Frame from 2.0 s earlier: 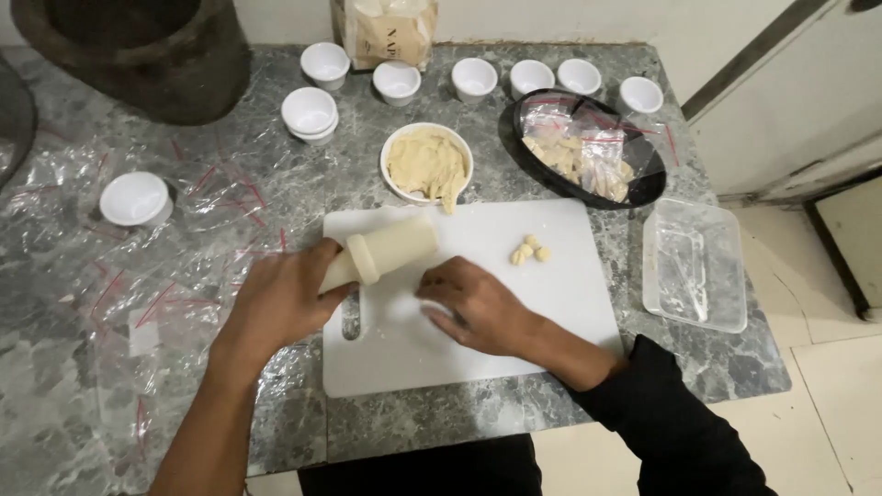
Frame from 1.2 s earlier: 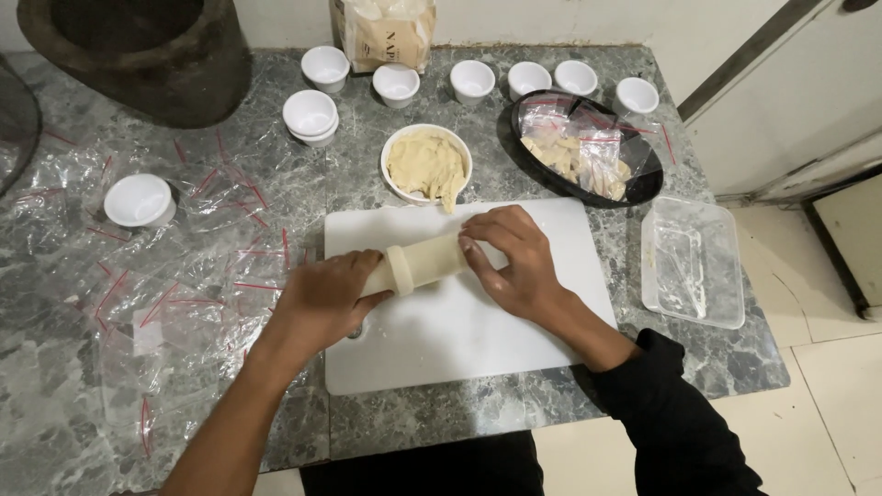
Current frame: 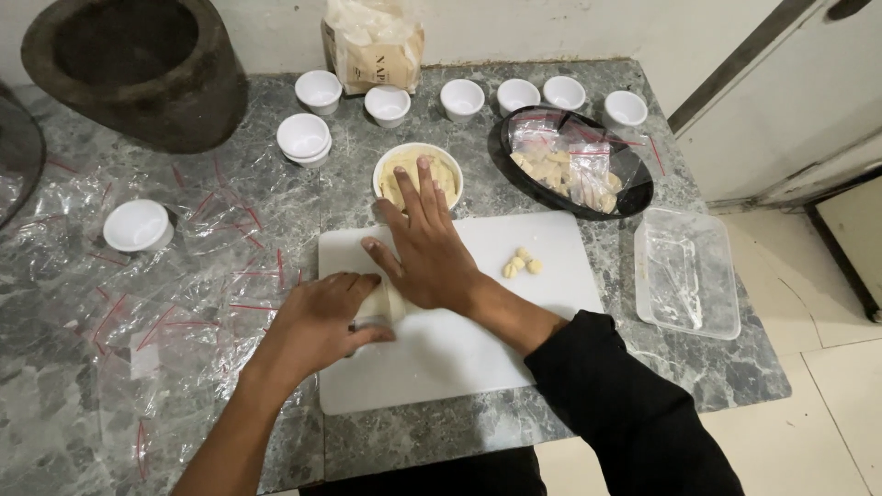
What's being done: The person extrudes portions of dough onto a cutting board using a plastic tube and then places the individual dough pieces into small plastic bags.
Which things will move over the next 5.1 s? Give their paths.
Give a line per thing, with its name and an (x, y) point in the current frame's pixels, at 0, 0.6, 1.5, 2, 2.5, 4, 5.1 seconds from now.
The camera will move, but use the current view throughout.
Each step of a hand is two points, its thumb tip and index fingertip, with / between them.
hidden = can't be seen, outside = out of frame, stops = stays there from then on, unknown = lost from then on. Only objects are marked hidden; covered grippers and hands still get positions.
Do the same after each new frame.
cream plastic tube: (389, 300) (389, 298) (388, 303) (385, 308) (395, 276) (390, 283) (390, 320)
left hand: (393, 334)/(375, 287) (404, 333)/(371, 281) (398, 329)/(369, 286) (401, 332)/(373, 290) (396, 316)/(371, 249) (398, 319)/(370, 256) (379, 334)/(365, 287)
right hand: (364, 244)/(380, 204) (376, 243)/(380, 201) (377, 254)/(376, 216) (383, 273)/(376, 233) (383, 200)/(379, 151) (352, 219)/(382, 145) (355, 335)/(378, 256)

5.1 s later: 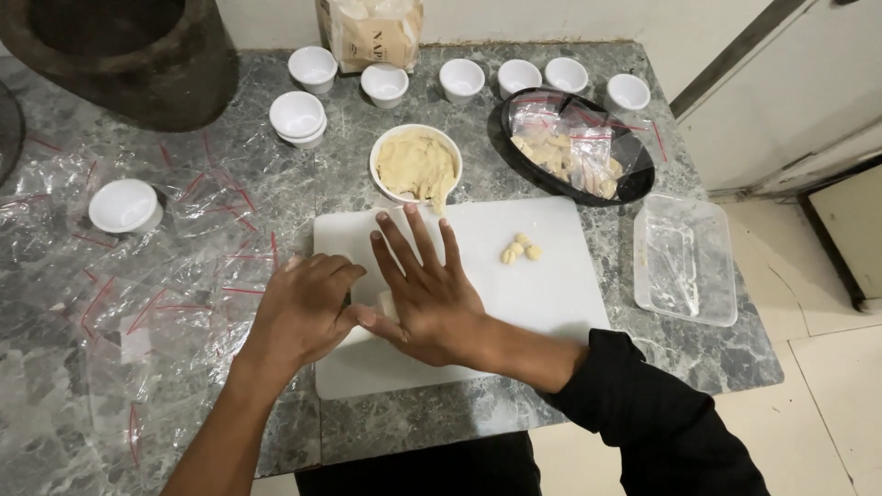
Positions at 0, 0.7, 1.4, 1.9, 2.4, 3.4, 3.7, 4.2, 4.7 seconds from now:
cream plastic tube: (387, 306) (386, 268) (382, 311) (382, 299) (387, 270) (383, 322) (381, 308) (377, 276) (373, 291)
left hand: (377, 320)/(362, 273) (387, 303)/(364, 241) (392, 337)/(359, 304) (396, 333)/(359, 292) (391, 312)/(360, 251) (394, 340)/(363, 308) (387, 325)/(361, 303) (392, 299)/(353, 250) (400, 312)/(364, 267)
right hand: (352, 320)/(376, 241) (363, 197)/(388, 141) (358, 281)/(374, 217) (364, 253)/(375, 198) (355, 192)/(384, 141) (353, 343)/(368, 252) (349, 329)/(368, 236) (338, 222)/(365, 160) (349, 270)/(358, 202)

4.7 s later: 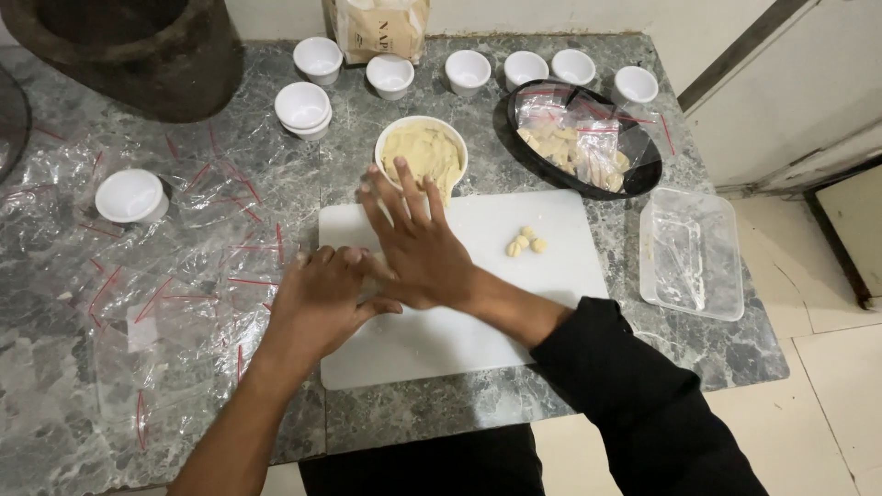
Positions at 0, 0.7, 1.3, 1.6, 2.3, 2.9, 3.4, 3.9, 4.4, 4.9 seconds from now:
cream plastic tube: (378, 281) (380, 293) (379, 267) (379, 272) (375, 313) (366, 262) (368, 265) (379, 311) (409, 297) (415, 295)
left hand: (404, 303)/(368, 258) (395, 312)/(373, 268) (399, 293)/(360, 238) (392, 296)/(356, 253) (374, 329)/(363, 303) (367, 302)/(343, 271) (376, 305)/(350, 275) (382, 336)/(365, 290) (382, 318)/(378, 270) (385, 314)/(381, 276)
right hand: (353, 260)/(363, 191) (353, 301)/(369, 226) (342, 210)/(365, 159) (342, 226)/(364, 181) (349, 343)/(368, 261) (339, 262)/(358, 225) (345, 271)/(356, 217) (375, 354)/(371, 269) (429, 294)/(417, 272) (456, 275)/(444, 274)

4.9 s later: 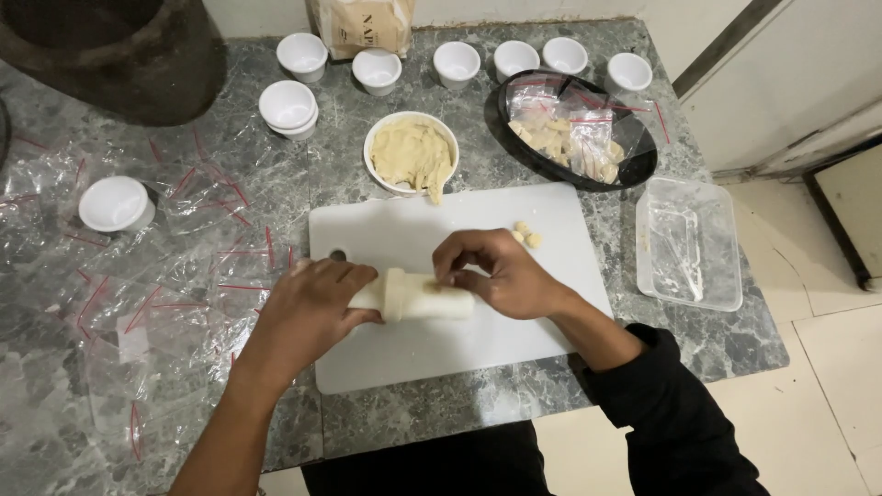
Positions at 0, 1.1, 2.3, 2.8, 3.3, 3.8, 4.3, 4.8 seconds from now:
cream plastic tube: (408, 296) (412, 258) (415, 291) (415, 259) (409, 247) (414, 261) (416, 275) (415, 280)
left hand: (378, 317)/(373, 278) (388, 289)/(371, 253) (405, 317)/(390, 274) (390, 285)/(386, 239) (381, 272)/(370, 240) (386, 279)/(372, 246) (391, 289)/(380, 261) (396, 307)/(383, 266)
right hand: (448, 276)/(436, 275) (496, 208)/(475, 203) (453, 322)/(427, 283) (438, 300)/(426, 218) (462, 259)/(438, 234) (471, 263)/(450, 262) (480, 271)/(456, 284) (471, 273)/(456, 289)

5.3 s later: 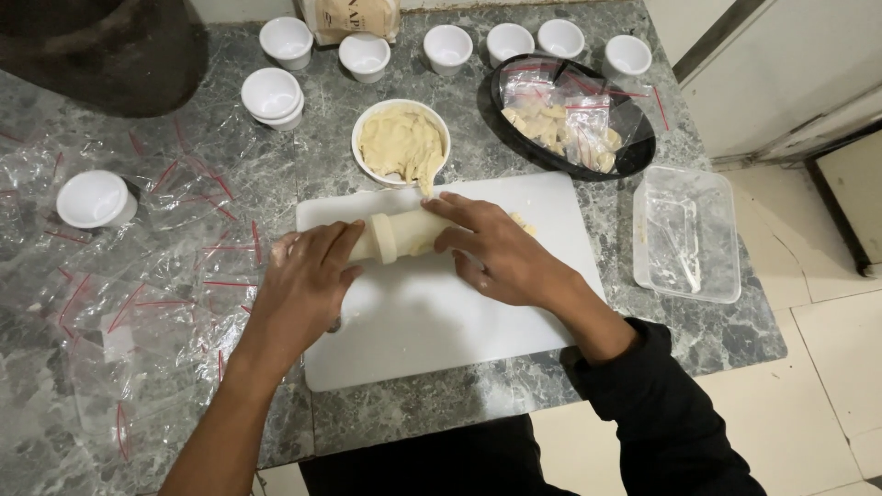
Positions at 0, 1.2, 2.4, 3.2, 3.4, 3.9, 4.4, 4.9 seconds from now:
cream plastic tube: (395, 236) (393, 232) (403, 283) (396, 243) (391, 238) (383, 235) (391, 246) (386, 238)
small flattened dough piece: (422, 249) (422, 273) hidden (418, 259) (416, 254) (409, 242) (414, 264) (423, 270)
left hand: (362, 268)/(360, 229) (353, 265)/(354, 229) (380, 309)/(378, 273) (361, 269)/(357, 229) (358, 267)/(354, 231) (347, 265)/(346, 238) (349, 272)/(350, 245) (347, 269)/(344, 241)
right hand: (460, 256)/(441, 252) (426, 267)/(416, 264) (442, 295)/(447, 291) (441, 248)/(423, 210) (433, 256)/(412, 233) (427, 265)/(424, 260) (423, 269)/(420, 262) (430, 264)/(425, 259)

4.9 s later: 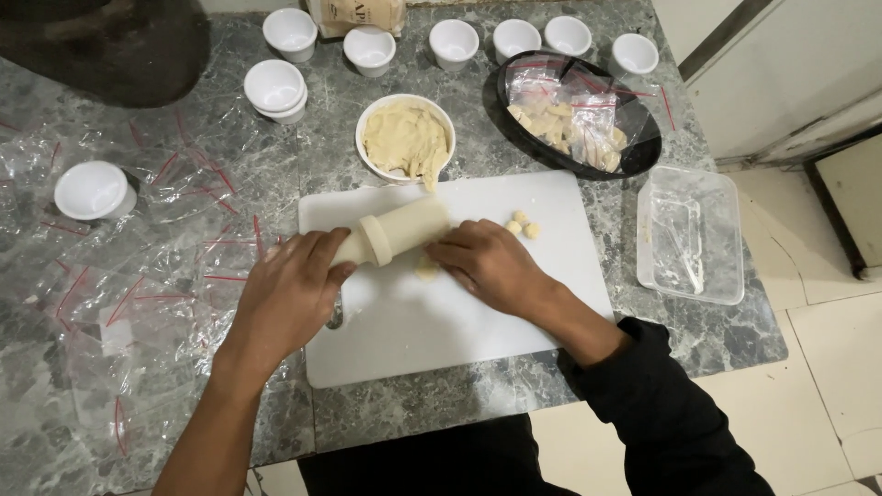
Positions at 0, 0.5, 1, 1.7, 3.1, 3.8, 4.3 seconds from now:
cream plastic tube: (390, 234) (399, 249) (400, 273) (399, 266) (382, 236) (385, 236) (394, 245)
small flattened dough piece: (427, 267) (428, 271) hidden hidden (413, 244) (429, 274) (430, 264)
left hand: (350, 265)/(347, 236) (358, 276)/(359, 242) (373, 294)/(374, 254) (374, 285)/(364, 247) (350, 262)/(341, 239) (349, 265)/(344, 238) (357, 274)/(356, 240)
right hand: (434, 261)/(429, 255) (443, 242)/(435, 228) (440, 279)/(453, 279) (439, 260)/(441, 256) (427, 264)/(417, 250) (428, 272)/(421, 265) (445, 234)/(444, 221)

